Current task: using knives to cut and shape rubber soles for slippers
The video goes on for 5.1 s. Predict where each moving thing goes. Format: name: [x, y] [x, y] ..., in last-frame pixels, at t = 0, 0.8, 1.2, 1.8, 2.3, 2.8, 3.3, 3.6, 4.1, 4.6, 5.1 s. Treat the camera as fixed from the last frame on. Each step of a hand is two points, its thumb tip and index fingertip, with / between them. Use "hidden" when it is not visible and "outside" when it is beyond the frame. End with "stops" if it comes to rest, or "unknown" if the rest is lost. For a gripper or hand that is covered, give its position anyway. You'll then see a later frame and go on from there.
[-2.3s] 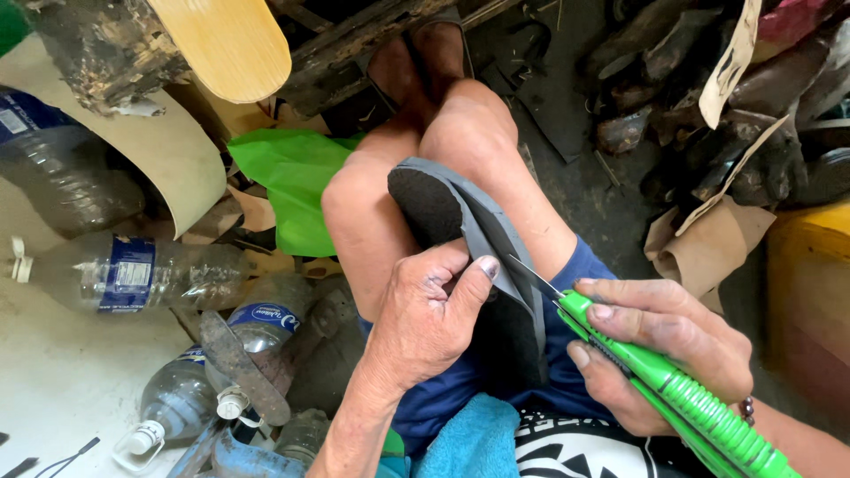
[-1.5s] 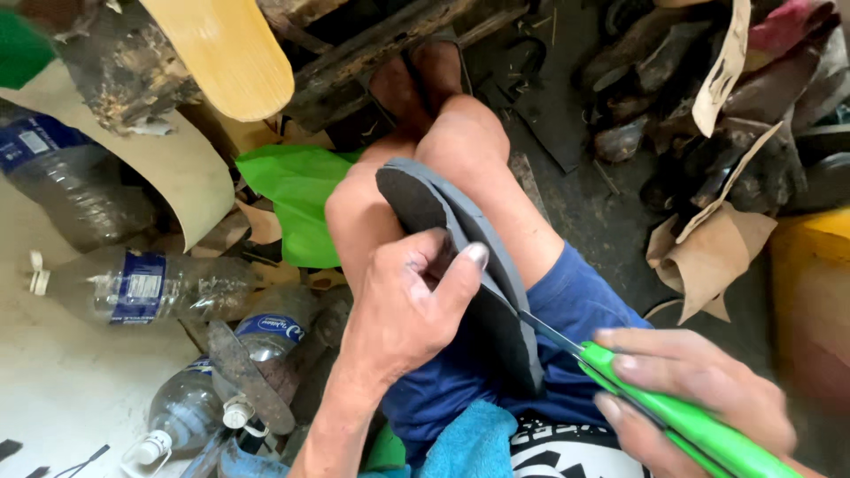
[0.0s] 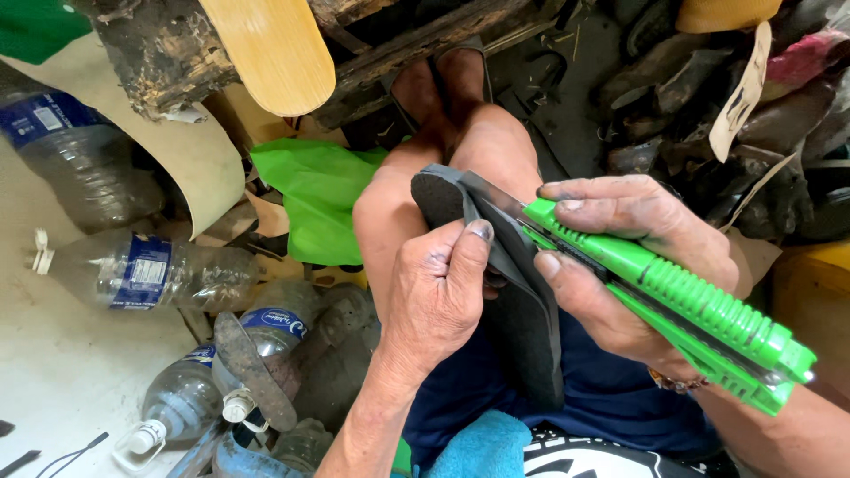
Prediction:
green utility knife: [644, 289] [626, 305] [644, 341] [724, 368] [623, 295] [632, 329] [659, 362] [669, 375] [662, 403] [657, 421] [658, 428]
left hand: [481, 226]/[474, 279] [486, 238]/[480, 286] [482, 241]/[483, 291] [470, 246]/[487, 296] [465, 246]/[482, 290] [471, 247]/[479, 294] stops
right hand: [543, 252]/[569, 211] [535, 275]/[553, 241] [550, 300]/[567, 267] [664, 361]/[683, 324] [531, 266]/[546, 227] [545, 295]/[564, 265] [574, 327]/[597, 295] [588, 342]/[612, 314] [596, 379]/[619, 354] [602, 405]/[628, 383] [603, 413]/[634, 394]

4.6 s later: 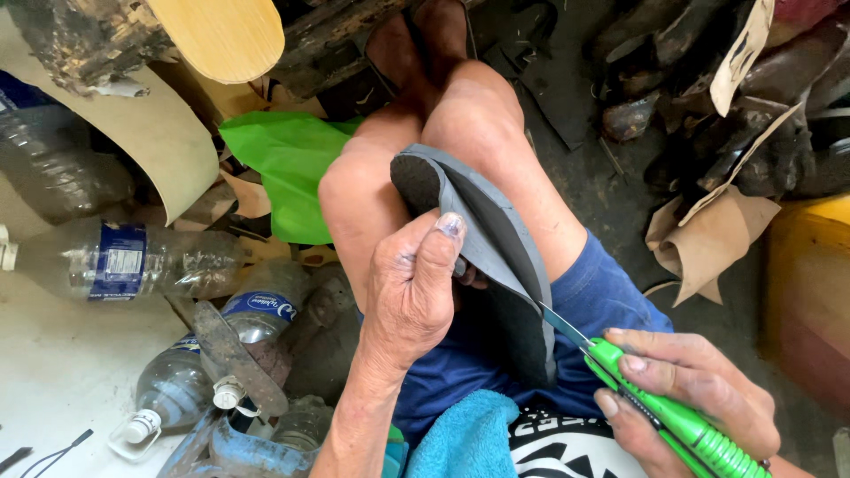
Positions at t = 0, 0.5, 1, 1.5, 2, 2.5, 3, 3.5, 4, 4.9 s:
dark grey rubber sole: [494, 260] [493, 259] [486, 258] [495, 266] [684, 232] [666, 270] [652, 274] [633, 259] [625, 255] [622, 258]
green utility knife: [657, 405] [658, 410] [762, 382] [787, 284] outside outside outside outside outside [694, 279]
left hand: [449, 219]/[463, 277] [450, 218]/[462, 274] [449, 202]/[426, 253] [429, 184]/[417, 243] [716, 290]/[664, 296] [738, 262]/[600, 297] [621, 229]/[578, 286] [738, 286]/[611, 294] [638, 254]/[592, 311] [626, 262]/[570, 319]
right hand: [598, 388]/[626, 365] [599, 395]/[632, 375] [729, 399]/[775, 351] [545, 172]/[580, 103] outside outside [811, 294]/outside outside/[829, 176] outside [747, 342]/[695, 275]

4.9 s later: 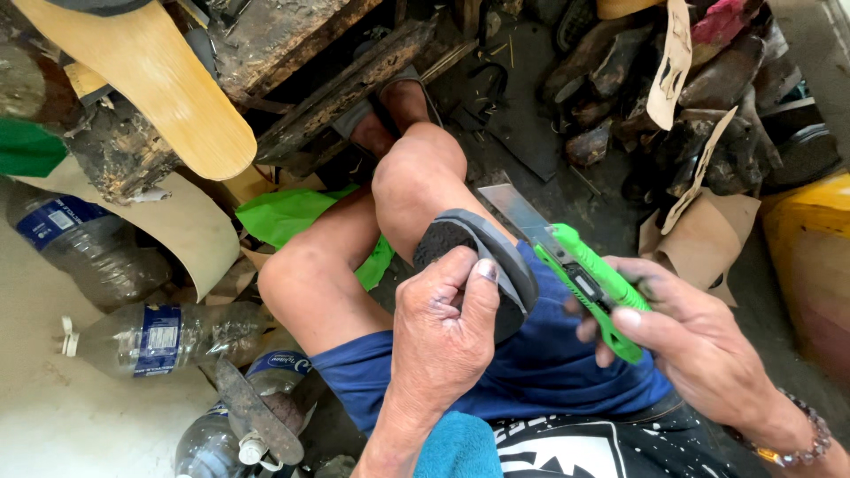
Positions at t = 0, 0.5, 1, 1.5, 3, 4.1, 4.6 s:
green utility knife: [578, 272] [607, 278] [573, 322] [587, 338] [600, 334] [585, 306] [606, 327]
left hand: [484, 262]/[451, 312] [481, 265]/[449, 310] [477, 265]/[448, 312] [480, 264]/[453, 307] [492, 270]/[459, 312] [475, 272]/[455, 313] [495, 279]/[469, 318]
right hand: [619, 316]/[585, 270] [624, 315]/[621, 272] [589, 369]/[595, 310] [601, 387]/[600, 322] [619, 384]/[609, 316] [606, 359]/[600, 286] [632, 376]/[616, 307]

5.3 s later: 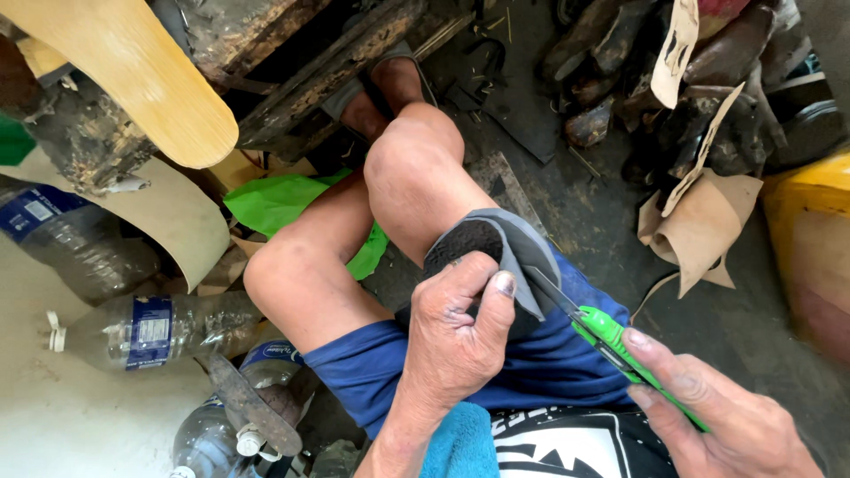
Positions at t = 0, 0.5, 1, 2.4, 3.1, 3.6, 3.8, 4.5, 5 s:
dark grey rubber sole: [491, 263] [490, 264] [497, 286] [467, 278] [476, 275] [476, 279] stops
green utility knife: [618, 348] [678, 345] [672, 275] [620, 325] [622, 356] [667, 342] [633, 318] [640, 344] [664, 384]
left hand: [503, 276]/[478, 315] [491, 275]/[455, 319] [473, 219]/[438, 271] [516, 264]/[487, 302] [515, 262]/[485, 302] [509, 268]/[481, 308] [506, 267]/[478, 308] [514, 273]/[490, 309] [508, 272]/[485, 312]
right hand: [641, 394]/[633, 333] [696, 377]/[699, 318] [687, 318]/[694, 241] [636, 382]/[641, 308] [634, 399]/[639, 337] [676, 385]/[687, 320] [647, 368]/[651, 295] [661, 395]/[656, 321] [695, 419]/[674, 356]

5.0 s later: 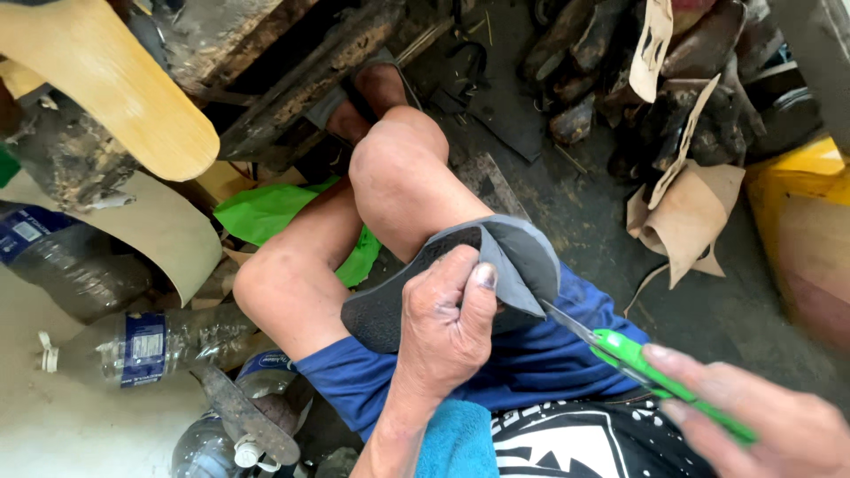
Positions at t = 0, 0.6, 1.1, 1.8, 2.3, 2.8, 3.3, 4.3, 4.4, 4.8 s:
dark grey rubber sole: [449, 279] [437, 292] [417, 292] [432, 274] [403, 276] [454, 255] [404, 284] [404, 270] stops
green utility knife: [648, 372] [579, 150] [375, 11] outside outside outside [540, 195] [605, 327] [598, 327] [576, 336]
left hand: [483, 266]/[463, 307] [562, 287]/[518, 278] [513, 247]/[491, 265] [533, 249]/[507, 250] [494, 237]/[474, 245] [412, 149]/[402, 157] [508, 363]/[475, 360] [467, 285]/[461, 336] [468, 282]/[462, 333] [464, 272]/[458, 322]
right hand: [679, 405]/[656, 344] [600, 192]/[589, 118] [395, 43]/outside outside outside outside [555, 232]/[546, 186] [635, 384]/[622, 301] [626, 383]/[614, 303] [594, 382]/[584, 311]

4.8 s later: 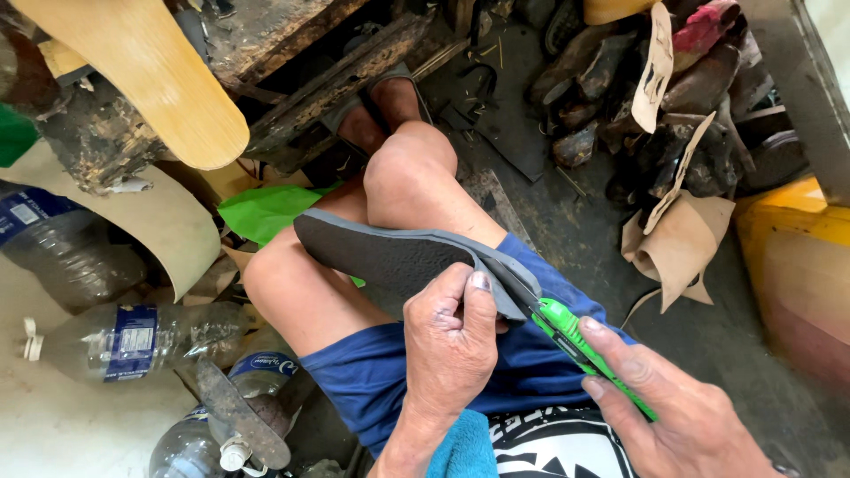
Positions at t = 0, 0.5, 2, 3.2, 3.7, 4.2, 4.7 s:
dark grey rubber sole: [416, 264] [422, 266] [420, 260] [418, 264] [426, 256] [412, 233] [409, 235]
green utility knife: [578, 345] [580, 359] [612, 381] [588, 369] [609, 323] [598, 292] [569, 275]
left hand: [477, 274]/[468, 322] [485, 276]/[475, 323] [472, 274]/[460, 317] [478, 276]/[474, 320] [469, 225]/[479, 274] [531, 228]/[491, 232] [468, 244]/[455, 273]
right hand: [593, 392]/[587, 321] [592, 405]/[593, 345] [638, 425]/[623, 357] [609, 415]/[599, 351] [622, 370]/[632, 309] [614, 337]/[614, 270] [585, 325]/[584, 257]

